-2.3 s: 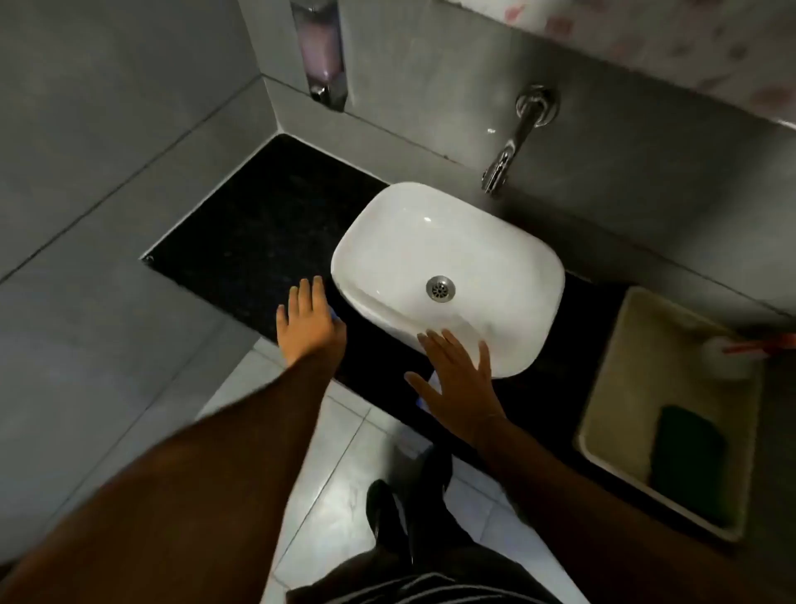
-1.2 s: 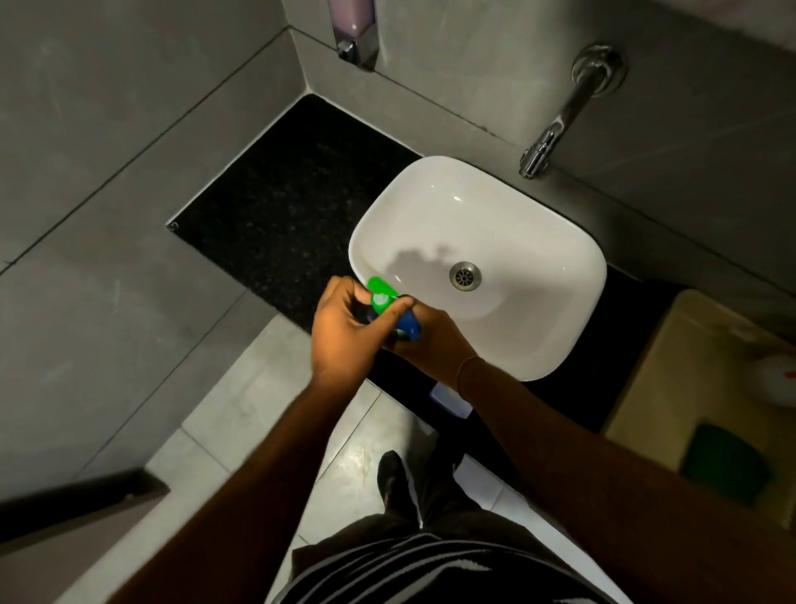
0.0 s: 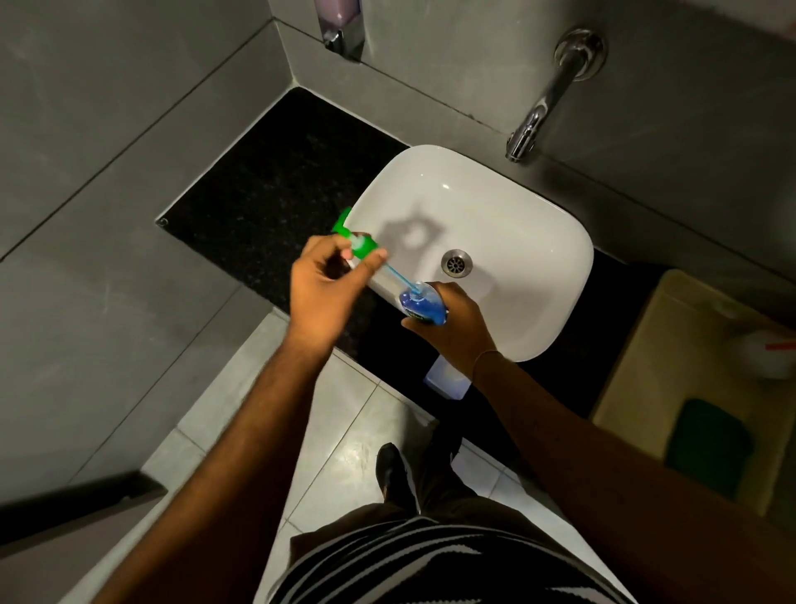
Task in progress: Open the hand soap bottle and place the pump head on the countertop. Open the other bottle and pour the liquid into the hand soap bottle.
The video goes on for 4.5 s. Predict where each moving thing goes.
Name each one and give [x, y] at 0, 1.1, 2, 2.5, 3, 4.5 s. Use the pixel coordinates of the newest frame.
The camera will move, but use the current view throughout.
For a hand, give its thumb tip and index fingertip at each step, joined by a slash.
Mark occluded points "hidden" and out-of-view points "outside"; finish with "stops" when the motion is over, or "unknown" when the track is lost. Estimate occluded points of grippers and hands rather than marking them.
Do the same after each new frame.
blue hand soap bottle: [424, 305] [471, 314] [438, 307] [404, 300] [387, 307] [352, 317]
green pump head with tube: [361, 244] [301, 314] [315, 293] [323, 301] stops
left hand: [379, 257]/[366, 253] [317, 296]/[318, 304] [326, 285]/[324, 313] [306, 322]/[313, 333] [304, 330]/[307, 336] [451, 396]/[453, 348]
right hand: [406, 321]/[419, 301] [449, 323]/[466, 305] [419, 318]/[435, 294] [382, 313]/[400, 286] [369, 319]/[384, 295] [443, 404]/[470, 358]

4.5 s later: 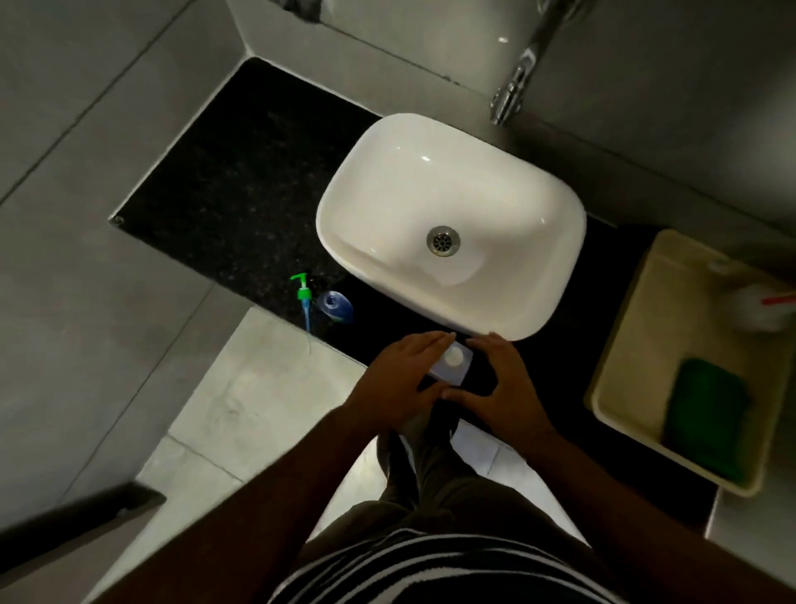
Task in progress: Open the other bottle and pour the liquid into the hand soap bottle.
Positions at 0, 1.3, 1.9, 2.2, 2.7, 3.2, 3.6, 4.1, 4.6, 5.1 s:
blue hand soap bottle: [336, 306] [336, 306] [336, 306] [336, 306] [336, 306] [336, 306] [345, 296] [416, 282] [446, 275] [460, 270]
translucent square refill bottle: [451, 364] [451, 368] [439, 361] [448, 366] [443, 364] [443, 368] [477, 334] [500, 275] [519, 274] [528, 267]
small white bottle cap: [454, 356] [452, 358] [424, 329] [396, 355] [409, 348] [409, 348] [409, 348] [409, 348] hidden hidden
left hand: [450, 385]/[447, 333] [473, 359]/[461, 342] [438, 343]/[420, 326] [403, 360]/[398, 345] [413, 358]/[396, 331] [368, 316]/[307, 303] [377, 301]/[341, 285] [462, 296]/[416, 264] [485, 290]/[446, 260] [483, 286]/[456, 254]
right hand: [442, 394]/[466, 342] [439, 376]/[449, 356] [438, 385]/[453, 353] [446, 390]/[462, 357] [439, 391]/[459, 356] [435, 393]/[454, 364] [464, 365]/[483, 323] [488, 309]/[508, 255] [518, 312]/[524, 232] [530, 302]/[529, 240]

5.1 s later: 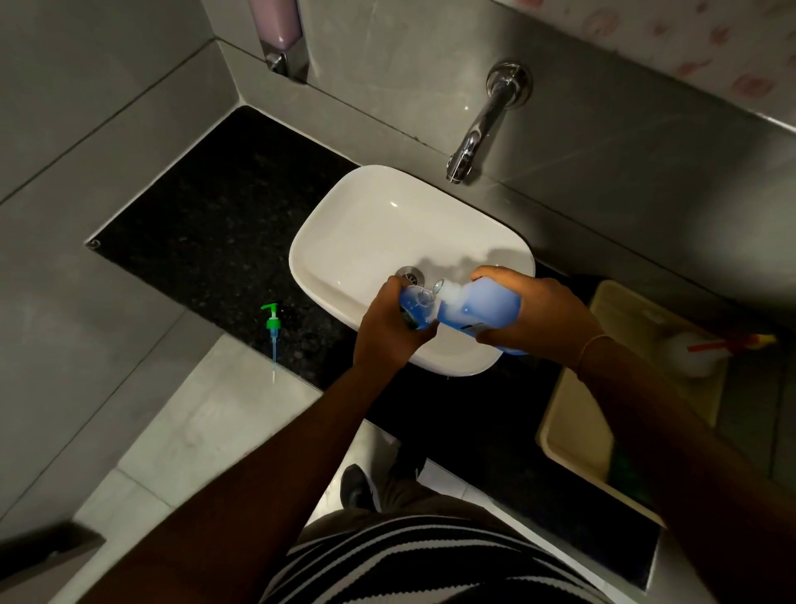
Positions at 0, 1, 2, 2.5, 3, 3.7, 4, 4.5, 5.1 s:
blue hand soap bottle: [418, 308] [400, 334] [400, 336] [399, 335] [397, 337] [397, 341] [399, 342] stops
translucent square refill bottle: [479, 308] [456, 334] [456, 336] [459, 333] [460, 333] [463, 336] stops
left hand: [437, 323]/[414, 293] [421, 348]/[394, 320] [424, 348]/[395, 322] [423, 350]/[394, 322] [422, 350]/[392, 324] [422, 354]/[393, 328] [424, 356]/[395, 332] [425, 358]/[398, 336] [425, 359]/[399, 338]
right hand: [473, 338]/[476, 284] [454, 367]/[448, 310] [458, 370]/[444, 312] [459, 365]/[448, 309] [462, 367]/[449, 309] [463, 370]/[450, 309] [466, 370]/[452, 313] stops

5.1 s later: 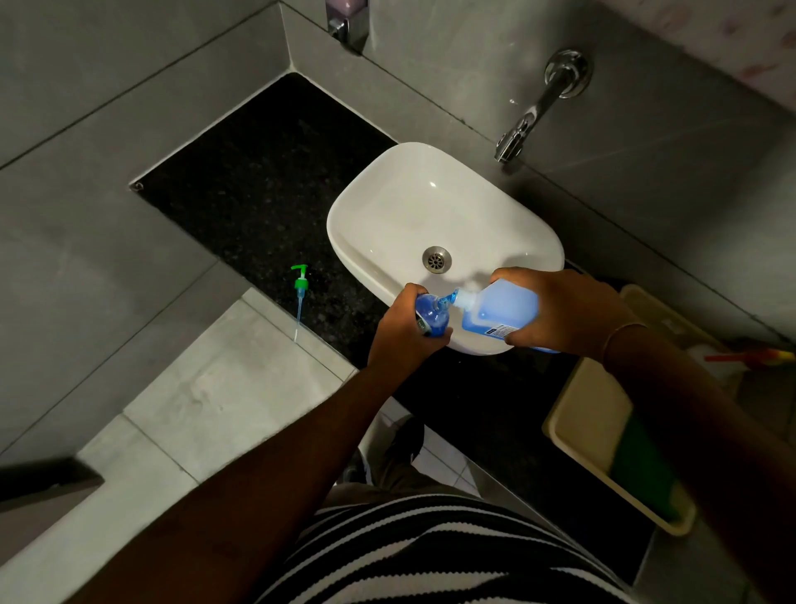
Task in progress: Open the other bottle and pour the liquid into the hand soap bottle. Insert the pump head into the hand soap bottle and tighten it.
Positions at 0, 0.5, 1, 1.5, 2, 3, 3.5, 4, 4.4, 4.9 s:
blue hand soap bottle: [432, 315] [430, 314] [430, 312] [429, 314] [392, 323] [357, 318] [352, 311] [346, 308] stops
translucent square refill bottle: [500, 310] [494, 312] [493, 313] [493, 315] [477, 353] [455, 365] [449, 361] [433, 345] stops
left hand: [452, 330]/[430, 306] [448, 329]/[428, 306] [449, 329]/[428, 302] [452, 330]/[427, 303] [423, 337]/[388, 305] [385, 329]/[352, 304] [380, 322]/[350, 298] [375, 317]/[342, 291] [344, 344]/[313, 300] [319, 282]/[292, 276]
right hand: [499, 342]/[492, 287] [494, 343]/[486, 288] [495, 343]/[487, 285] [480, 337]/[489, 277] [446, 367]/[470, 329] [426, 388]/[449, 357] [424, 393]/[447, 355] [454, 417]/[474, 350] [442, 297]/[437, 264] [327, 330]/[346, 295]

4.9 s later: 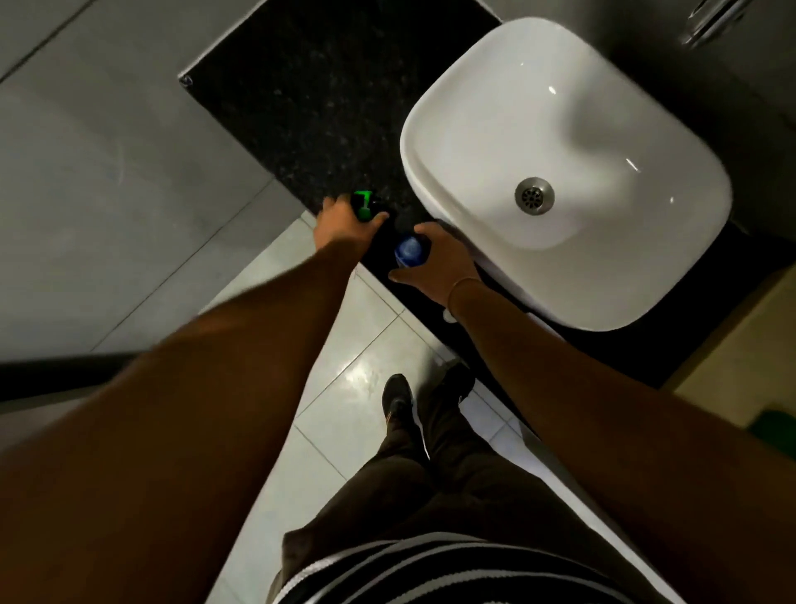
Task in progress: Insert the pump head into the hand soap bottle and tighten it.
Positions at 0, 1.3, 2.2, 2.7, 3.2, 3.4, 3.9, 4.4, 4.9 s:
blue hand soap bottle: [412, 253] [415, 251] [423, 242] [405, 232] [382, 222] [388, 229] [389, 239] [394, 234] [388, 238]
green pump head with tube: [364, 209] [371, 189] [404, 208] [401, 213] [393, 210] [380, 202] [393, 208] [391, 219] [373, 221]
left hand: [384, 214]/[352, 204] [392, 194]/[371, 180] [420, 226]/[404, 201] [415, 227]/[395, 169] [423, 225]/[399, 191] [395, 220]/[379, 199] [408, 224]/[396, 196] [410, 246]/[381, 194] [372, 234]/[366, 200]
right hand: [390, 276]/[416, 234] [406, 267]/[407, 248] [408, 246]/[412, 246] [393, 239]/[393, 226] [381, 240]/[383, 229] [375, 237]/[378, 223] [390, 255]/[387, 234] [389, 260]/[388, 230] [379, 264]/[377, 233]

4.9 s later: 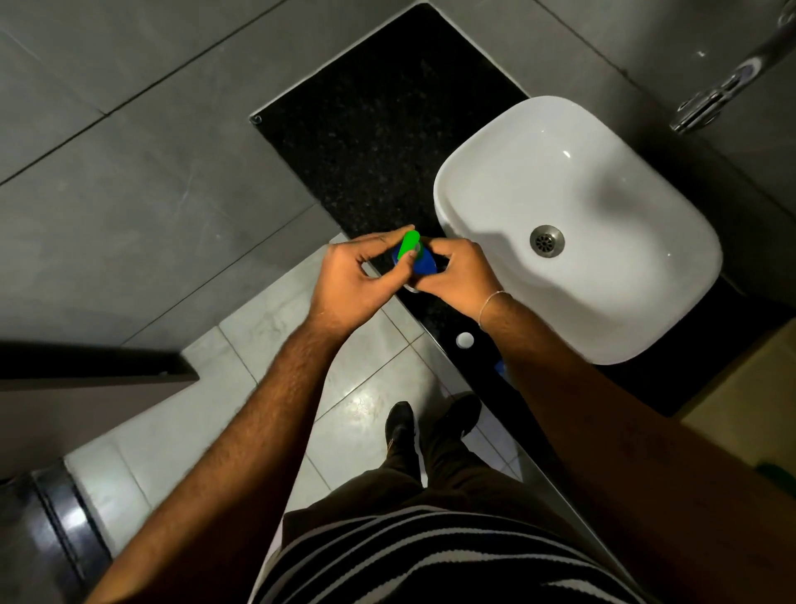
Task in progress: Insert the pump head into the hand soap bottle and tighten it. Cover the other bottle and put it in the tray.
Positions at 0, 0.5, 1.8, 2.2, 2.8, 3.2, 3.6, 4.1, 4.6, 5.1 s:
blue hand soap bottle: [418, 263] [404, 223] [396, 190] stops
green pump head with tube: [410, 245] [400, 193] [387, 159] [390, 162] stops
translucent square refill bottle: [502, 370] [502, 370] [502, 370] [502, 370] [502, 370] [531, 369] stops
small white bottle cap: [464, 340] [464, 340] [464, 340] [464, 340] [464, 340] [468, 342] [549, 364] [547, 364] [546, 364] [540, 355]
left hand: [410, 255]/[407, 228] [397, 203]/[400, 191] [393, 166]/[390, 150] [395, 173]/[385, 132] [464, 355]/[462, 307] [476, 348]/[480, 334] [563, 380]/[568, 353] [550, 405]/[582, 403] [529, 361]/[543, 347] [567, 367]/[527, 340]
right hand: [409, 283]/[410, 257] [387, 240]/[408, 211] [460, 388]/[454, 377] [501, 360]/[495, 344] [507, 404]/[558, 362] [510, 383]/[543, 355] [517, 382]/[546, 351] [527, 389]/[539, 363] [517, 380]/[544, 351] [521, 377]/[543, 347]

